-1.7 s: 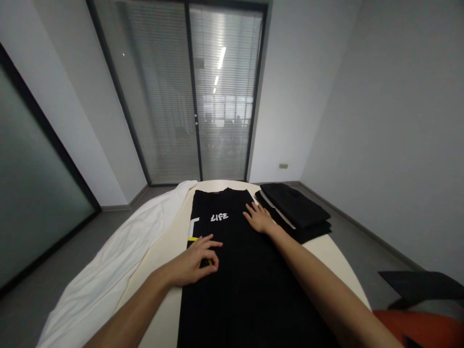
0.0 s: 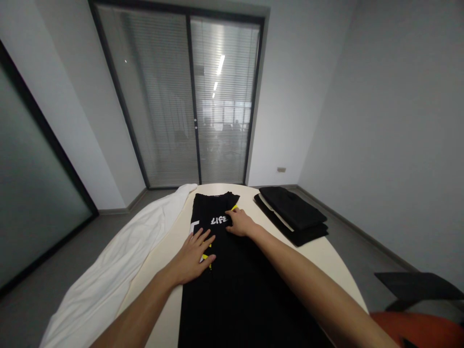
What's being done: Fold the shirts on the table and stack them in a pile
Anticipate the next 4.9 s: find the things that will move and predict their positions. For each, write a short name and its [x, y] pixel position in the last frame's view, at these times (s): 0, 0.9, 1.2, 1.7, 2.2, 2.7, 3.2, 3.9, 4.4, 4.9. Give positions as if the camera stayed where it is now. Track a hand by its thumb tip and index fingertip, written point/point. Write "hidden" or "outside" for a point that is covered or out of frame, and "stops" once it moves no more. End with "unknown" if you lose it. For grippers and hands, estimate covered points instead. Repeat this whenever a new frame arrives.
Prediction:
black T-shirt with white and yellow print: [228, 261] [231, 264] [234, 266] [238, 260] [239, 259] [238, 260] stops
left hand: [215, 256]/[216, 237] [217, 258]/[218, 238] [222, 260]/[225, 244] [267, 311]/[281, 302] [267, 291]/[269, 290] [271, 321]/[272, 315] [273, 344]/[281, 332] outside outside outside
right hand: [227, 229]/[226, 213] [236, 236]/[228, 235] [238, 236]/[231, 234] [240, 235]/[233, 231] [238, 233]/[236, 232] [240, 235]/[235, 232] [241, 237]/[235, 232] [242, 238]/[234, 233] [240, 234]/[236, 236] [240, 231]/[235, 231]

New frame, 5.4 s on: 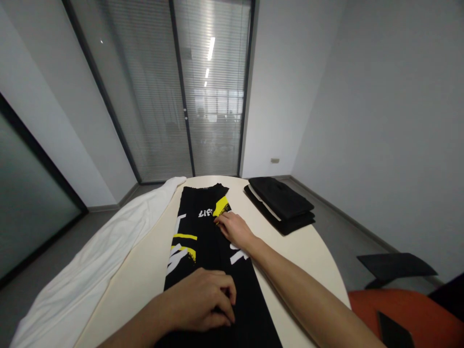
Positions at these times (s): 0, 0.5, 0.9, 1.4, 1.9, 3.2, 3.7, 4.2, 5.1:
left hand: [228, 326]/[233, 324] [225, 336]/[232, 332] [216, 294]/[224, 280] [217, 281]/[229, 276] [220, 282]/[228, 275] [192, 239]/[193, 230] [186, 233]/[191, 226] [192, 240]/[192, 225] [194, 243]/[191, 226]
right hand: [220, 225]/[215, 223] [220, 227]/[212, 216] [214, 233]/[210, 222] [217, 230]/[211, 220] [214, 233]/[212, 220] [212, 295]/[202, 290] [200, 289]/[194, 290] [205, 291]/[197, 294] [215, 340]/[201, 328]

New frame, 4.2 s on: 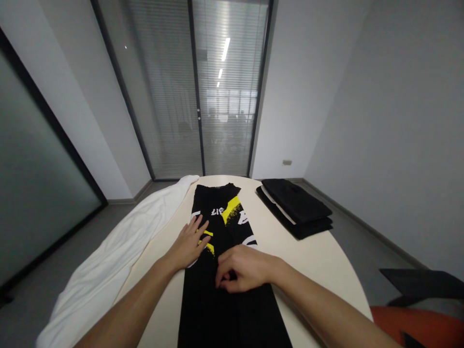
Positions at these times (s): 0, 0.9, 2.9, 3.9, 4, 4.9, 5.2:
left hand: [209, 237]/[209, 222] [211, 240]/[208, 223] [214, 241]/[216, 231] [224, 243]/[229, 227] [223, 243]/[229, 227] stops
right hand: [225, 286]/[217, 289] [236, 334]/[222, 320] outside [241, 191]/[241, 193] [240, 187]/[240, 189] [230, 193]/[228, 189] [228, 198]/[229, 190]

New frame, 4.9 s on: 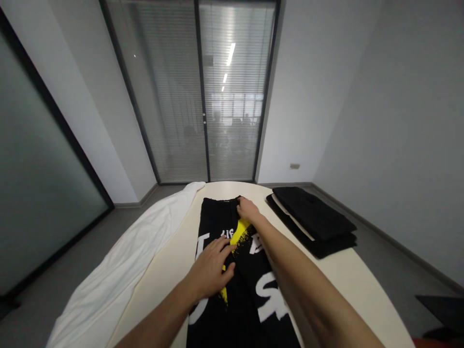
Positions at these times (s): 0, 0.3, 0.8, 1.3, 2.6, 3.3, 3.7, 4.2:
black T-shirt with white and yellow print: [236, 273] [236, 278] [236, 283] [238, 285] [238, 285] [237, 284] [238, 285] [235, 281]
left hand: [231, 265]/[237, 247] [233, 268]/[239, 245] [233, 269]/[242, 262] [238, 274]/[251, 265] [233, 266]/[247, 264] [230, 277]/[243, 280] [228, 271]/[235, 253] [234, 276]/[240, 253]
right hand: [239, 205]/[238, 199] [238, 211]/[239, 202] [239, 240]/[238, 234] [245, 249]/[245, 254] [246, 255]/[242, 251] [239, 248]/[238, 244] [237, 265]/[233, 242] [250, 232]/[246, 226]

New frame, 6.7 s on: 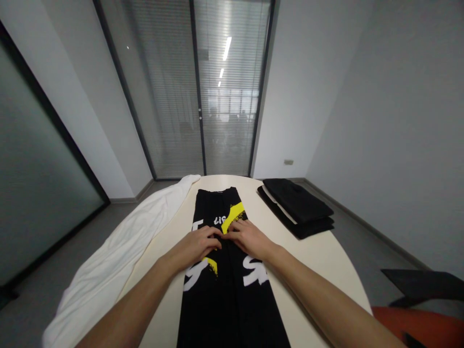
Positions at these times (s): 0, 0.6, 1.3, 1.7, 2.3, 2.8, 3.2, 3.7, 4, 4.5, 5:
black T-shirt with white and yellow print: [225, 257] [226, 257] [225, 256] [225, 256] [226, 248] [224, 243] [225, 239] [225, 243] stops
left hand: [216, 246]/[223, 251] [219, 244]/[222, 245] [215, 243]/[220, 236] [196, 223]/[199, 219] [202, 220]/[204, 208] [201, 216]/[201, 207] [200, 214]/[205, 207] [235, 296]/[240, 289] [236, 289]/[237, 294] [244, 324]/[244, 324] [238, 271]/[245, 273]
right hand: [232, 238]/[220, 237] [231, 246]/[223, 246] [232, 257]/[225, 260] [242, 228]/[239, 225] [245, 217]/[241, 209] [249, 225]/[248, 216] [249, 219]/[243, 213] [247, 226]/[244, 224] [247, 227]/[244, 225] [247, 230]/[244, 226] [241, 249]/[246, 251]

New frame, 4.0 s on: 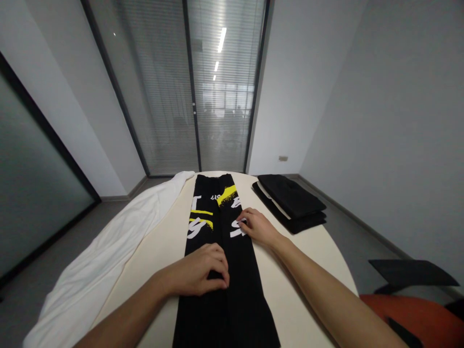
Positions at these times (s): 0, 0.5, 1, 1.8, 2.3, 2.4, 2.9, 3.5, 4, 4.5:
black T-shirt with white and yellow print: [218, 240] [219, 240] [220, 240] [220, 240] [221, 245] [222, 248] [222, 250] [221, 250] [221, 249] [222, 242]
left hand: [228, 287]/[229, 292] [236, 323]/[236, 323] [231, 268]/[237, 270] [238, 268]/[235, 276] [239, 285]/[243, 285] [238, 296]/[248, 290] outside/[255, 320] outside/[267, 320] outside [222, 247]/[223, 253]
right hand: [241, 224]/[237, 222] [240, 226]/[238, 222] [234, 246]/[239, 248] [246, 272]/[231, 265] [266, 267]/[252, 269] [269, 263]/[261, 266] [276, 274]/[263, 265] [282, 280]/[264, 269] [276, 281]/[264, 274] [249, 311]/[222, 296]

